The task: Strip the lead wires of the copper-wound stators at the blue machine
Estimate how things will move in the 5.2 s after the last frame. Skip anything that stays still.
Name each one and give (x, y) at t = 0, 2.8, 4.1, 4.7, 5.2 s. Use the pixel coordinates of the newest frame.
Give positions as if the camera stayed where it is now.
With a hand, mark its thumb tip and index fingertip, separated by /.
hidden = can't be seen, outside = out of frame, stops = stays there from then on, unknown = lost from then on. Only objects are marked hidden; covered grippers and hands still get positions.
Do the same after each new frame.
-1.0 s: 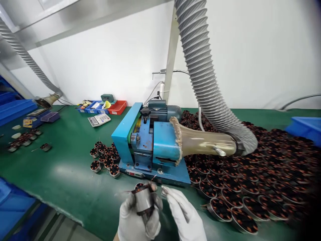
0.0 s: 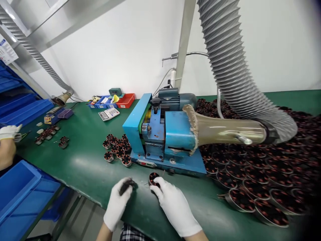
copper-wound stator: (154, 179) (181, 203) (180, 164) (183, 189) (179, 173)
left hand: (131, 186)/(130, 178) (184, 224)/(173, 185) (184, 168)/(179, 155) (187, 200)/(182, 174) (186, 179)/(173, 161)
right hand: (156, 186)/(153, 185) (188, 200)/(179, 185) (183, 156)/(176, 157) (184, 177)/(183, 176) (177, 170)/(176, 163)

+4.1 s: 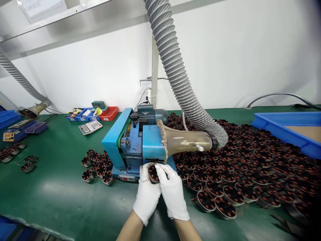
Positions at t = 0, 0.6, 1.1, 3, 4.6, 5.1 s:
copper-wound stator: (154, 174) (157, 200) (154, 183) (159, 216) (134, 197) (62, 200)
left hand: (160, 177)/(155, 164) (162, 208)/(157, 183) (161, 188)/(151, 172) unknown
right hand: (158, 166)/(152, 167) (158, 186)/(157, 185) (153, 180)/(153, 173) (169, 193)/(166, 187) (156, 199)/(151, 191) unknown

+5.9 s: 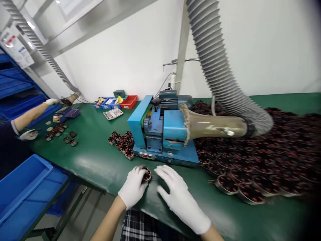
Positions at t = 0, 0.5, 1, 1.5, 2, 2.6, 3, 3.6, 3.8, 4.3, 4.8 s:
copper-wound stator: (145, 175) (168, 184) (185, 185) (178, 170) (175, 155) (175, 166) (176, 154) (177, 178) (162, 176) (178, 184) (176, 153)
left hand: (142, 182)/(147, 172) (175, 200)/(168, 173) (185, 197)/(181, 174) (178, 175)/(175, 160) (178, 160)/(174, 147) (179, 167)/(174, 155) (180, 159)/(175, 146) unknown
right hand: (163, 185)/(156, 171) (176, 189)/(171, 184) (183, 171)/(181, 171) (181, 164)/(181, 158) (178, 149)/(171, 147) (179, 158)/(172, 154) (179, 147)/(172, 146) (185, 175)/(179, 177) (202, 171)/(194, 172) (204, 151)/(200, 148) (177, 148)/(173, 147)

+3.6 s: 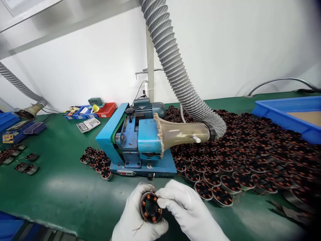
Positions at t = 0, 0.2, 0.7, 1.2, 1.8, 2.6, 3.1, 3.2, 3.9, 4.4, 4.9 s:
copper-wound stator: hidden (132, 211) (155, 215) (151, 166) (155, 166) hidden hidden hidden (150, 163) (152, 169) (152, 169)
right hand: (161, 197)/(155, 201) (176, 188)/(168, 192) (175, 166)/(172, 162) (152, 162)/(148, 160) (155, 162)/(150, 160) (164, 209)/(161, 192) (164, 190)/(160, 184) (160, 187)/(157, 184) (153, 161)/(149, 159) (155, 163)/(150, 162) (154, 159)/(149, 158)

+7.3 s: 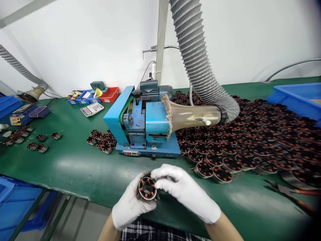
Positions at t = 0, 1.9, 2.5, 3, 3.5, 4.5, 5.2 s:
copper-wound stator: (147, 188) (163, 175) (165, 188) (161, 154) (164, 151) (162, 145) (162, 175)
left hand: (154, 204)/(149, 174) (168, 187)/(160, 164) (167, 199)/(156, 170) (164, 158)/(156, 145) (167, 156)/(159, 147) (165, 151)/(158, 140) (164, 183)/(155, 164)
right hand: (157, 178)/(155, 179) (177, 162)/(173, 154) (212, 157)/(200, 163) (160, 147)/(157, 144) (162, 148)/(158, 149) (160, 141)/(155, 141) (178, 155)/(171, 161)

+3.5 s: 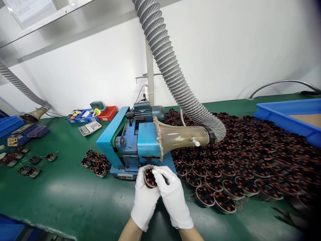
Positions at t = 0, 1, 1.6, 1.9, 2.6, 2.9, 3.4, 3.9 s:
copper-wound stator: (151, 178) (147, 171) (145, 207) (145, 194) (146, 170) (144, 171) hidden (46, 193)
left hand: (161, 181)/(152, 170) (158, 174)/(152, 162) (158, 216)/(148, 190) unknown
right hand: (155, 172)/(151, 172) (152, 164)/(147, 164) (168, 181)/(163, 187) (162, 177)/(160, 173) (153, 165)/(149, 163) (154, 168)/(150, 165) (150, 195)/(145, 192) (141, 200)/(138, 200)

